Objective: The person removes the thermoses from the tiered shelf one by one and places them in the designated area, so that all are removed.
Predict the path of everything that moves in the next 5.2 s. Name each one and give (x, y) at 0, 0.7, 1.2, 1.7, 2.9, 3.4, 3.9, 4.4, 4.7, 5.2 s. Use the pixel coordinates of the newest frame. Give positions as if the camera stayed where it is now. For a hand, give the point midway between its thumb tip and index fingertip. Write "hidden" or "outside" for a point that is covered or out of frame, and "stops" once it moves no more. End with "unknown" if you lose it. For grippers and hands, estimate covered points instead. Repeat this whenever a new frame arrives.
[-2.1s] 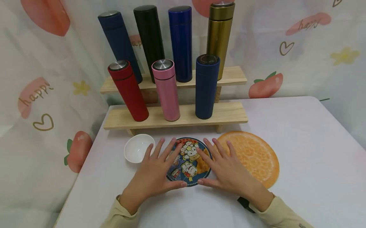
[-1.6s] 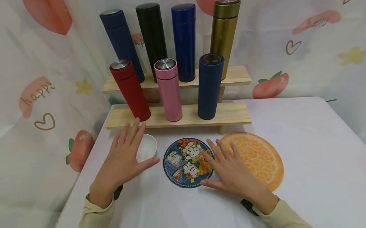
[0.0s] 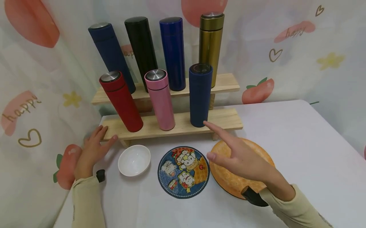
navy thermos with dark lid: (200, 96) (200, 96) (200, 96) (200, 96) (218, 95) (236, 91) (254, 83) (256, 81) (251, 84) (248, 87)
right hand: (211, 137) (222, 89) (210, 93) (206, 95) (222, 95) (238, 91) (255, 83) (258, 80) (251, 83) (250, 86)

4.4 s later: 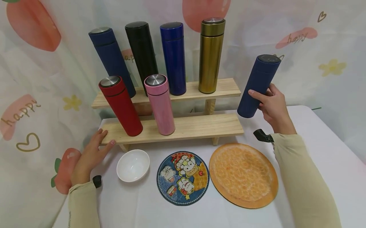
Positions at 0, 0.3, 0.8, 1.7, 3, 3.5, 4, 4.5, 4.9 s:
navy thermos with dark lid: (257, 86) (252, 89) (248, 91) (249, 92) (240, 92) stops
right hand: (259, 85) (252, 88) (251, 91) (252, 93) (242, 68) (204, 79) (178, 91) (171, 100) (170, 104)

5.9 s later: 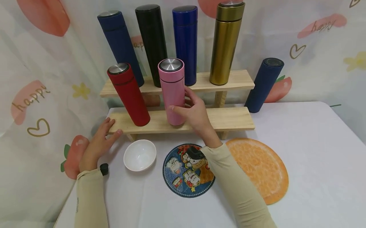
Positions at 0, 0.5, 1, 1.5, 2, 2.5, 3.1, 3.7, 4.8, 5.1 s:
pink thermos: (173, 92) (185, 91) (208, 86) (234, 84) (252, 82) (274, 82) (289, 86) (291, 86) (286, 85) (286, 86)
right hand: (181, 95) (193, 94) (215, 90) (238, 88) (254, 86) (273, 86) (290, 87) (291, 87) (286, 88) (287, 88)

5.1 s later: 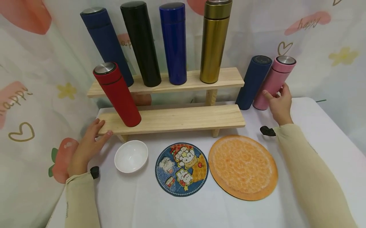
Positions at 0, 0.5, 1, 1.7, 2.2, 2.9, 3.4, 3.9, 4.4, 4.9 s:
red thermos: (119, 95) (119, 95) (119, 95) (119, 95) (119, 95) (119, 95) (119, 97) (119, 97) (121, 98) (132, 94)
right hand: (276, 85) (294, 80) (311, 56) (239, 64) (197, 68) (142, 81) (134, 94) (129, 96) (130, 96) (142, 94)

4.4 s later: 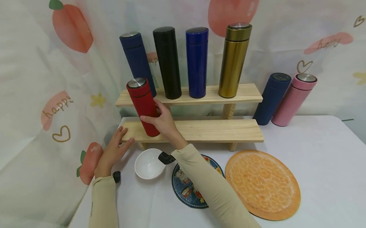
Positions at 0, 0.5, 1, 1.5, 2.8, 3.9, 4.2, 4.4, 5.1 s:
red thermos: (145, 108) (156, 105) (176, 101) (198, 100) (259, 99) (315, 106) (325, 109) (329, 110) (332, 107)
right hand: (153, 106) (165, 104) (184, 102) (206, 100) (262, 97) (309, 103) (319, 105) (325, 106) (328, 103)

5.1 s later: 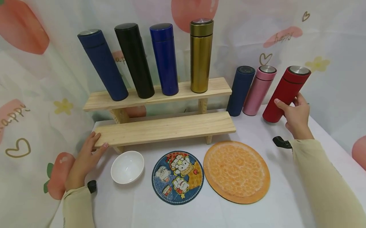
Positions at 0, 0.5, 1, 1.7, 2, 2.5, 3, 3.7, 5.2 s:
red thermos: (285, 94) (281, 88) stops
gold thermos: (201, 56) (201, 56) (201, 56) (201, 56) (201, 56) (201, 56) (201, 56) (201, 56) (209, 60)
right hand: (287, 92) (284, 86) (283, 85) (282, 87) (290, 84) (311, 64) (284, 52) (224, 59) (213, 64)

